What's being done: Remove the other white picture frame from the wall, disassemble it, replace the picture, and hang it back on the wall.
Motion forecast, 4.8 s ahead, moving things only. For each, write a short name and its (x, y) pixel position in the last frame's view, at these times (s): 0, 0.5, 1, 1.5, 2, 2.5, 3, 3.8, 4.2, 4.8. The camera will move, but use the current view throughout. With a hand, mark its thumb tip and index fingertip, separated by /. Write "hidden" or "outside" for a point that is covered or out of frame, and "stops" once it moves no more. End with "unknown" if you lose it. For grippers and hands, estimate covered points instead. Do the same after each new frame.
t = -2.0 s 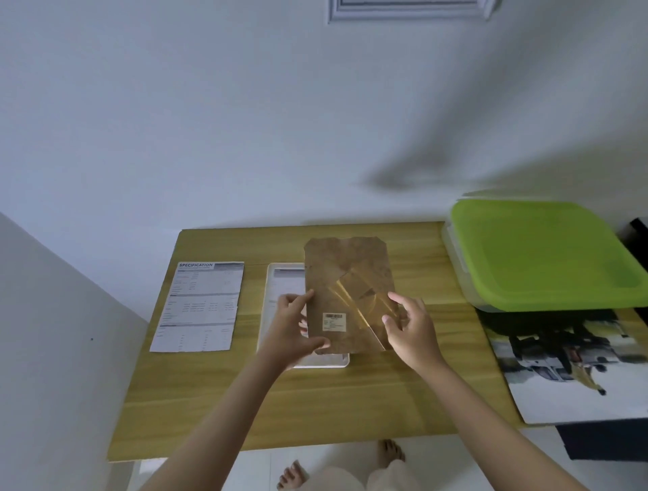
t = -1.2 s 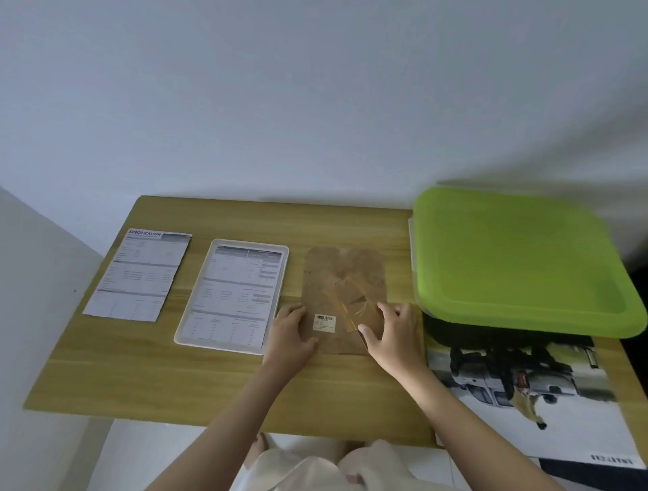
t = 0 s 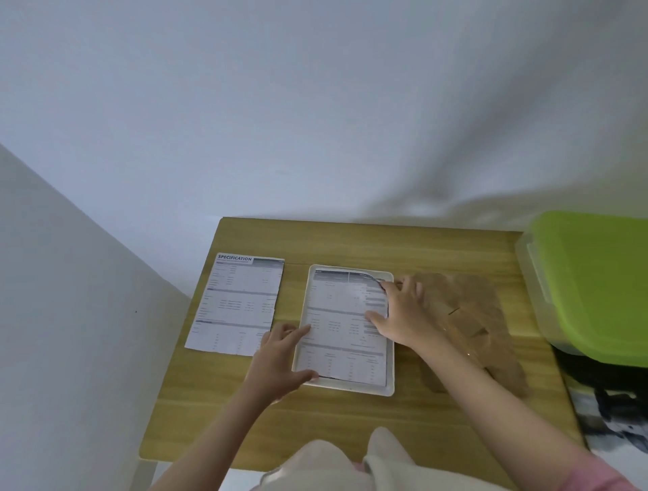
printed sheet with gray header: (344, 325) (343, 324) (362, 315) (507, 395) (605, 433) (598, 418) (606, 422) hidden hidden hidden
left hand: (320, 371)/(307, 320) (321, 373)/(308, 323) (321, 349)/(325, 326) (471, 433)/(480, 407) (585, 472)/(577, 444) (581, 455)/(574, 429) (593, 444)/(576, 418) (220, 335)/(215, 322) (220, 343)/(209, 317) (219, 341)/(208, 315)
right hand: (364, 311)/(380, 281) (375, 337)/(366, 322) (397, 331)/(391, 313) (562, 425)/(553, 401) outside outside outside (282, 298)/(283, 279) (250, 302)/(271, 263) (261, 308)/(254, 289)

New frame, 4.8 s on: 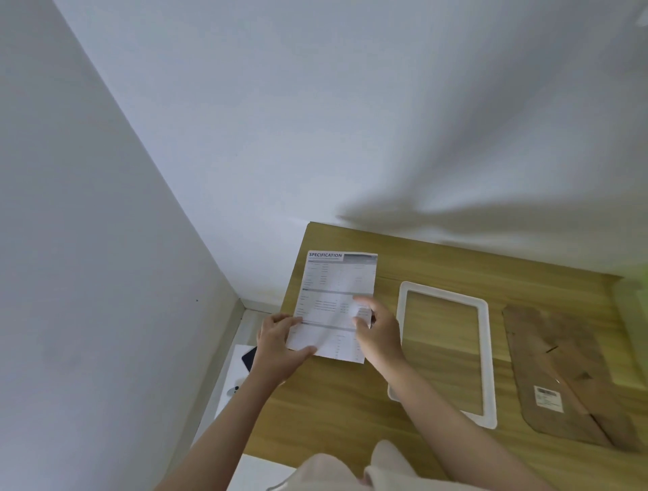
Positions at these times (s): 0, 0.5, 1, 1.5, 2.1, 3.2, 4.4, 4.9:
brown backing board: (565, 373) (565, 373) (565, 373) (565, 373) (565, 373) (537, 369) (441, 347) (441, 345)
specification sheet with truck picture: (333, 305) (418, 335) (445, 356) (445, 354) (453, 353) (453, 353) hidden hidden
left hand: (315, 346)/(302, 318) (380, 364)/(378, 338) (412, 382)/(405, 349) (411, 380)/(406, 350) (495, 394)/(485, 372) (510, 408)/(501, 376) (400, 373)/(403, 348) (396, 374)/(400, 345)
right hand: (358, 318)/(353, 298) (446, 346)/(451, 330) (470, 376)/(480, 357) (469, 375)/(482, 359) (560, 388)/(563, 371) (567, 400)/(580, 376) (477, 388)/(486, 367) (479, 393)/(485, 367)

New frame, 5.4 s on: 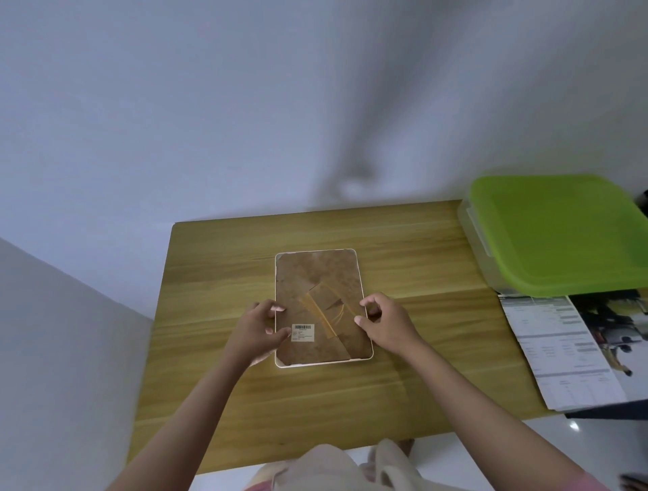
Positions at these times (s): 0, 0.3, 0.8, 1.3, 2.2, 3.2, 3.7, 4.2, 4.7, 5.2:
brown backing board: (320, 305) (321, 306) (321, 308) (339, 257) hidden hidden hidden hidden hidden hidden
white picture frame: (320, 306) (321, 306) (321, 308) (339, 257) (387, 180) (471, 77) outside hidden outside outside
specification sheet with truck picture: hidden hidden hidden hidden hidden (474, 72) outside hidden outside outside
left hand: (289, 331)/(285, 310) (291, 294)/(282, 269) (290, 296)/(282, 266) (302, 279)/(293, 235) (390, 242)/(382, 208) (389, 108)/(397, 76) outside unknown
right hand: (356, 318)/(360, 305) (350, 278)/(352, 252) (349, 279)/(350, 254) (375, 229)/(382, 199) (397, 179)/(419, 118) (570, 32)/outside unknown

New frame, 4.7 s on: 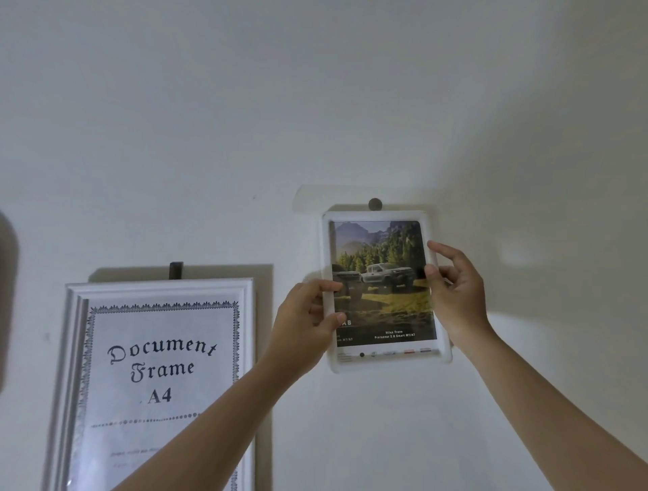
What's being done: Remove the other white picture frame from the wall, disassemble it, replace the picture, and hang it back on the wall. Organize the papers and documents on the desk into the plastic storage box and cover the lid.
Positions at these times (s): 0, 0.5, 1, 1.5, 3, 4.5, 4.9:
left hand: (343, 314)/(343, 287) (348, 311)/(345, 285) (348, 314)/(343, 286) (342, 321)/(337, 293) outside unknown
right hand: (427, 264)/(428, 240) (434, 267)/(434, 244) (431, 268)/(431, 244) (430, 268)/(431, 244) outside unknown

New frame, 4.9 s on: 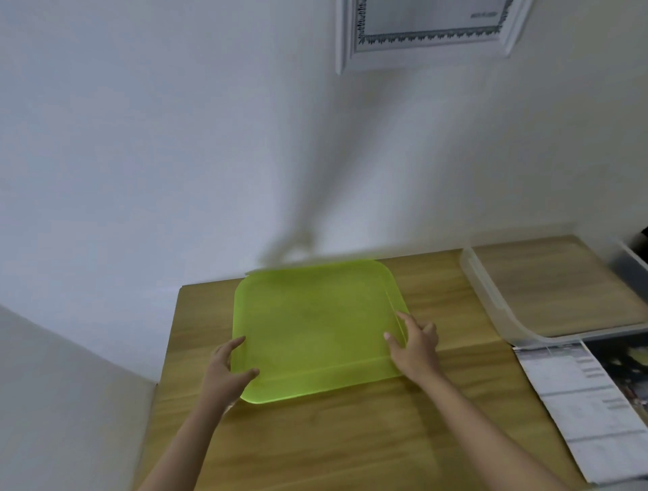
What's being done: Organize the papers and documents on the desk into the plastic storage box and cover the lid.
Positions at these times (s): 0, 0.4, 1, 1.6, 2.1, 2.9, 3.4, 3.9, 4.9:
printed sheet with gray header: (582, 410) (582, 410) (572, 404) (564, 398) (588, 418) (609, 422) (620, 427) outside (526, 282)
car brochure: (628, 390) (628, 390) (628, 390) (639, 396) (646, 398) outside outside outside (569, 273)
left hand: (259, 375)/(249, 339) (261, 368)/(247, 340) (517, 439)/(507, 410) (583, 434)/(564, 410) (602, 456)/(589, 422) (601, 434)/(590, 408) (613, 437)/(606, 406) outside (506, 285)/(503, 263)
right hand: (386, 336)/(396, 314) (388, 338)/(399, 317) outside outside outside outside outside outside (577, 294)/(582, 285)

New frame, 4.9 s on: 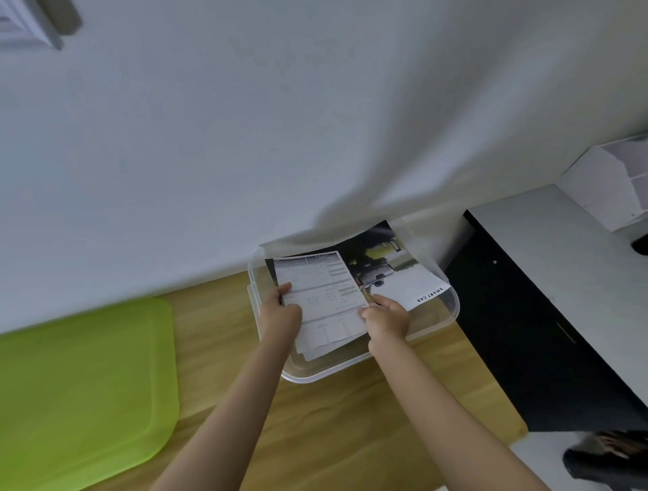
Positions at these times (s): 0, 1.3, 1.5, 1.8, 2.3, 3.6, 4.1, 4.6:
green plastic lid: (66, 403) (66, 403) (66, 403) (66, 403) (75, 405) (355, 288) (354, 294) (352, 294)
left hand: (288, 313)/(290, 285) (227, 383)/(203, 361) (126, 452)/(103, 434) outside outside (299, 327)/(272, 299) (297, 327)/(270, 299) (294, 333)/(268, 303)
right hand: (362, 311)/(371, 297) (289, 377)/(293, 354) (216, 421)/(220, 396) (153, 410)/(169, 378) (123, 397)/(153, 364) (414, 273)/(423, 253) (409, 281)/(417, 262) (407, 282)/(415, 263)

